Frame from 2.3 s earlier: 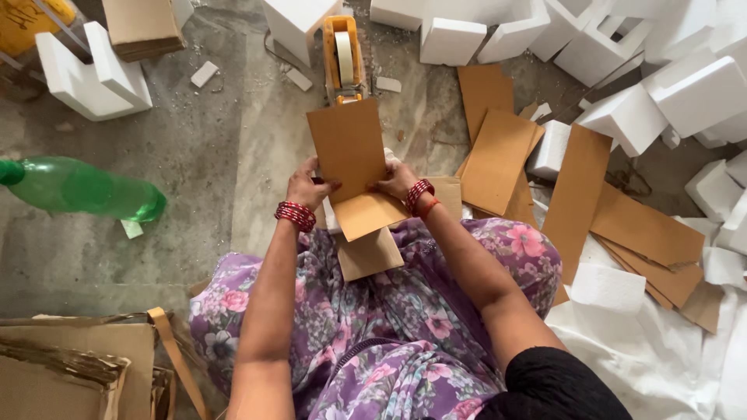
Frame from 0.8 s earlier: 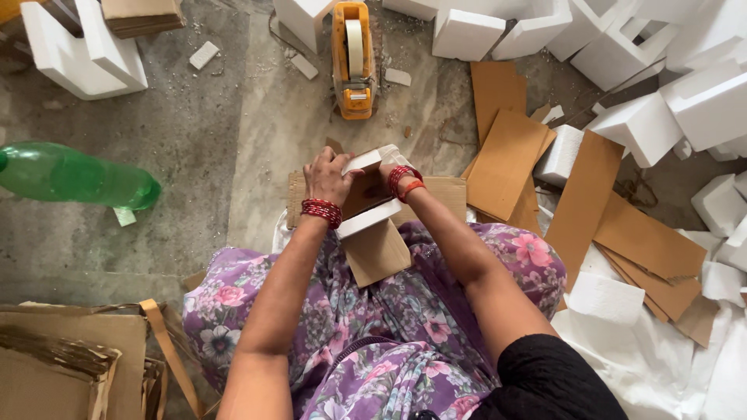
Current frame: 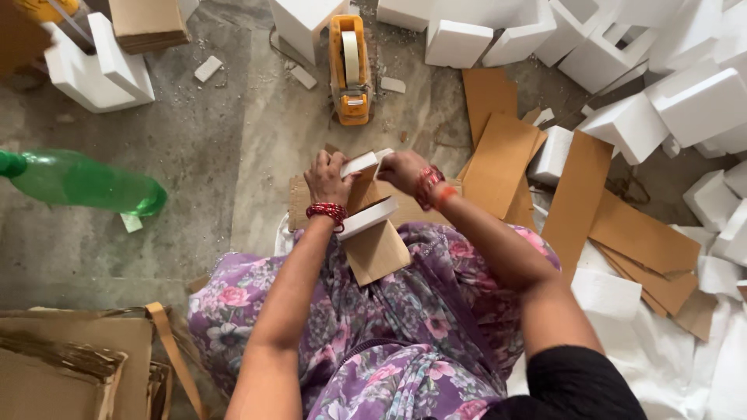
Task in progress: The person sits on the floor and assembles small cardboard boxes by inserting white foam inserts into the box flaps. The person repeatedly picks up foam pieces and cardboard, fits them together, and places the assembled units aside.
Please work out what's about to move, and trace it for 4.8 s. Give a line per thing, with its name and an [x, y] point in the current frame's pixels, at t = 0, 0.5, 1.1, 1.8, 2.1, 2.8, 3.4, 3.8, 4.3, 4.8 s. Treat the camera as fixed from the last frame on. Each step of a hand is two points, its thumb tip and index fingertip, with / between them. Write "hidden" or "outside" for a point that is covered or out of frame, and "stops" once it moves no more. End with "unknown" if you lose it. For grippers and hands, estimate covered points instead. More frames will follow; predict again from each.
orange-brown cardboard sheet: [363, 191] [362, 193] [354, 182] [360, 187] [360, 192] [356, 192] [364, 191] [366, 207] [363, 206] [388, 189]
white U-shaped foam insert: [365, 196] [365, 198] [355, 188] [360, 194] [361, 199] [355, 198] [362, 196] [361, 212] [362, 210] [391, 197]
tan cardboard strip: [376, 250] [378, 252] [367, 248] [371, 253] [370, 257] [363, 254] [370, 253] [361, 265] [365, 266] [382, 255]
left hand: [359, 174]/[345, 160] [358, 174]/[345, 163] [340, 163]/[345, 154] [347, 171]/[357, 156] [347, 176]/[360, 160] [350, 176]/[353, 162] [352, 175]/[351, 158] [357, 187]/[361, 170] [356, 190]/[359, 170] [372, 173]/[374, 153]
right hand: [380, 180]/[379, 173] [375, 186]/[364, 148] [371, 109]/[371, 107] [377, 188]/[375, 188] [369, 198]/[370, 196] [381, 146]/[379, 139] [356, 124]/[358, 127] [351, 177]/[357, 170] [371, 184]/[367, 168] [370, 99]/[378, 105]

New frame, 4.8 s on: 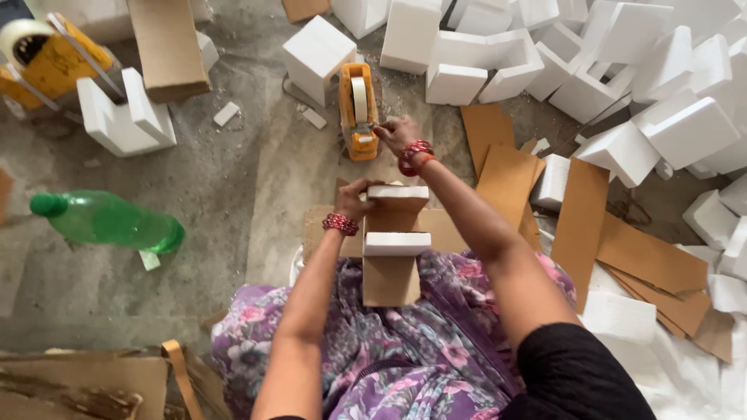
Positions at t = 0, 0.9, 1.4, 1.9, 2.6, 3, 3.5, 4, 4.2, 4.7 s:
white U-shaped foam insert: [397, 223] [393, 223] [394, 222] [397, 221] [398, 224] [401, 224] [398, 227] [398, 229] [396, 222] [395, 203]
tan cardboard strip: [390, 280] [387, 276] [387, 277] [391, 277] [391, 280] [394, 279] [392, 282] [391, 281] [391, 272] [399, 246]
left hand: [378, 201]/[380, 182] [372, 202]/[378, 186] [380, 201]/[378, 186] [378, 206]/[374, 191] [372, 200]/[369, 187] [391, 206]/[379, 171] [385, 211]/[376, 194] [372, 219]/[366, 196] [367, 226]/[348, 218] [393, 209]/[349, 195]
right hand: [374, 133]/[382, 139] [380, 222]/[384, 227] [381, 224]/[384, 215] [370, 147]/[373, 152] [376, 185]/[380, 186] [380, 187]/[383, 189] [377, 185]/[380, 187] [399, 203]/[399, 194] [396, 199]/[398, 188] [404, 200]/[426, 196]

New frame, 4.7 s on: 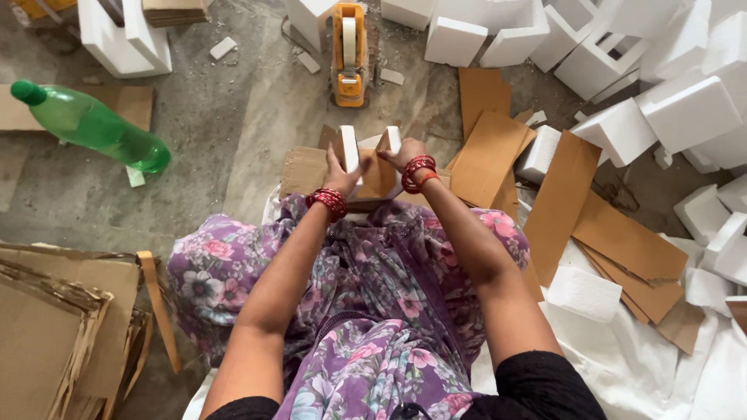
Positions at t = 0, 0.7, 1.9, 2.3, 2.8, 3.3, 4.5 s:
orange-brown cardboard sheet: [376, 175] [333, 162] [339, 169] [342, 170] [340, 166] [340, 163] [356, 168]
white U-shaped foam insert: [370, 157] [336, 164] [344, 172] [341, 171] [339, 168] [340, 165] [360, 170]
tan cardboard strip: [369, 201] [339, 197] [338, 204] [338, 203] [335, 197] [337, 195] [355, 203]
left hand: [366, 162]/[326, 144] [314, 145]/[332, 127] [324, 145]/[343, 132] [325, 147]/[344, 133] [319, 149]/[340, 132] [322, 146]/[340, 130] [338, 146]/[341, 132]
right hand: [378, 154]/[402, 154] [347, 147]/[345, 119] [359, 175]/[361, 172] [359, 161]/[373, 159] [367, 114]/[365, 117] [349, 97]/[347, 101] [365, 103]/[370, 98]

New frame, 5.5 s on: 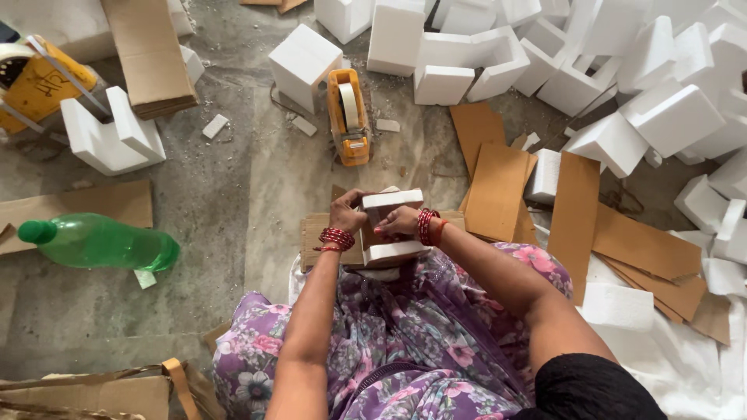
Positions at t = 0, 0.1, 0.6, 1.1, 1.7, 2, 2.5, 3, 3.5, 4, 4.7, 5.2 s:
orange-brown cardboard sheet: [379, 228] [378, 227] [377, 233] [394, 228] [390, 226] [385, 221] [391, 227] [381, 217] [387, 214] [383, 215] [378, 218] [383, 228]
white U-shaped foam insert: [393, 225] [393, 225] [390, 227] [395, 229] [394, 228] [390, 225] [395, 229] [378, 204] [376, 203] [383, 207] [377, 212] [383, 216]
tan cardboard strip: [389, 260] [389, 260] [387, 263] [394, 261] [396, 259] [392, 256] [395, 260] [396, 191] [403, 206] [408, 195] [401, 200] [406, 204]
left hand: [367, 209]/[373, 194] [363, 210]/[372, 192] [372, 211]/[371, 195] [374, 215]/[369, 200] [374, 207]/[352, 187] [374, 213]/[361, 197] [367, 223]/[359, 201] [356, 206]/[352, 189] [363, 193]/[361, 177] [367, 199]/[363, 185] [361, 204]/[359, 192] [364, 209]/[362, 196]
right hand: [377, 228]/[378, 232] [378, 232]/[380, 232] [380, 228]/[377, 224] [356, 152]/[356, 156] [363, 178]/[368, 179] [363, 179]/[371, 178] [386, 207]/[389, 194] [399, 170]/[395, 156] [368, 148]/[369, 153] [388, 226]/[387, 215] [375, 228]/[366, 219] [357, 147]/[357, 153]

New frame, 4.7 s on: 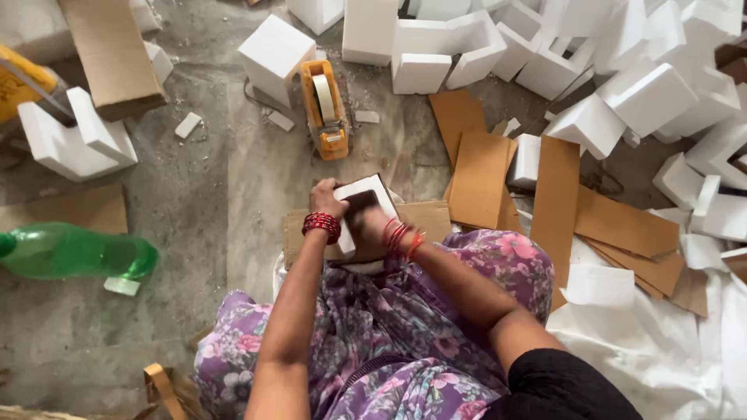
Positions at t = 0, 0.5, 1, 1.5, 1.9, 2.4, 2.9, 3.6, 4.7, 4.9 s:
orange-brown cardboard sheet: [362, 210] [367, 220] [372, 220] [400, 277] [389, 254] [384, 248] hidden hidden hidden hidden
white U-shaped foam insert: [361, 204] [366, 208] [369, 211] [400, 269] [385, 246] [384, 241] hidden hidden hidden hidden
tan cardboard strip: [384, 191] [389, 195] [391, 196] [385, 239] [378, 225] [368, 225] hidden hidden hidden hidden
tan cardboard strip: [420, 220] [420, 220] [420, 220] [420, 220] [420, 220] [420, 220] [420, 220] [368, 222] [351, 205] [352, 203]
white U-shaped foam insert: [586, 125] [586, 125] [586, 125] [586, 125] [586, 125] [586, 125] [586, 125] [599, 83] [549, 87] [545, 86]
left hand: [344, 196]/[341, 184] [347, 202]/[344, 189] [349, 206]/[345, 191] [382, 272]/[379, 261] [397, 278]/[398, 280] [378, 265]/[374, 269] [303, 248]/[296, 245] [301, 232]/[272, 231] [286, 231]/[263, 236] [288, 234]/[266, 230]
right hand: [359, 220]/[350, 212] [337, 139]/[337, 144] [338, 168]/[345, 169] [375, 201]/[380, 184] [385, 205]/[386, 194] [355, 194]/[357, 186] [596, 132]/[605, 125] [588, 92]/[605, 88] [568, 92]/[590, 57] [527, 102]/[555, 73]

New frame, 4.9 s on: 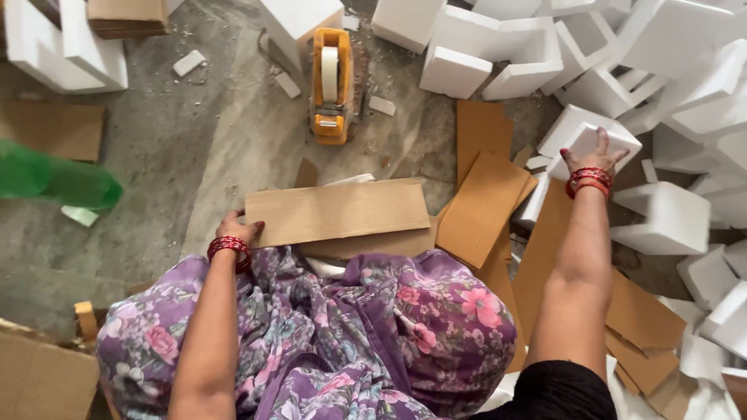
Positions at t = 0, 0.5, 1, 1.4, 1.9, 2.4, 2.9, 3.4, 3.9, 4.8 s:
tan cardboard strip: [337, 211] [335, 217] [325, 225] [288, 224] [374, 229] [372, 222] [299, 259] [307, 273] [321, 261] [323, 272]
white U-shaped foam insert: [587, 142] [567, 120] [391, 208] [339, 215] [331, 219] [330, 218] [320, 218] [307, 234] [317, 224] [319, 234]
orange-brown cardboard sheet: [482, 209] [482, 209] [482, 209] [482, 209] [482, 209] [482, 209] [482, 209] [482, 209] [482, 209] [481, 193]
left hand: [262, 225]/[243, 214] [264, 227]/[244, 215] [265, 215]/[249, 204] [281, 217]/[267, 205] [315, 230]/[285, 202] [317, 230]/[287, 201] [287, 250]/[273, 237] [281, 279]/[304, 222] [290, 272]/[304, 229] [291, 278]/[310, 238]
right hand: [562, 154]/[605, 129] [585, 135]/[604, 123] [408, 194]/[412, 166] [357, 207]/[356, 178] [402, 195]/[416, 201] [380, 205]/[388, 204] [349, 216]/[332, 185] [316, 209]/[313, 171] [319, 214]/[325, 174] [446, 199]/[503, 170]

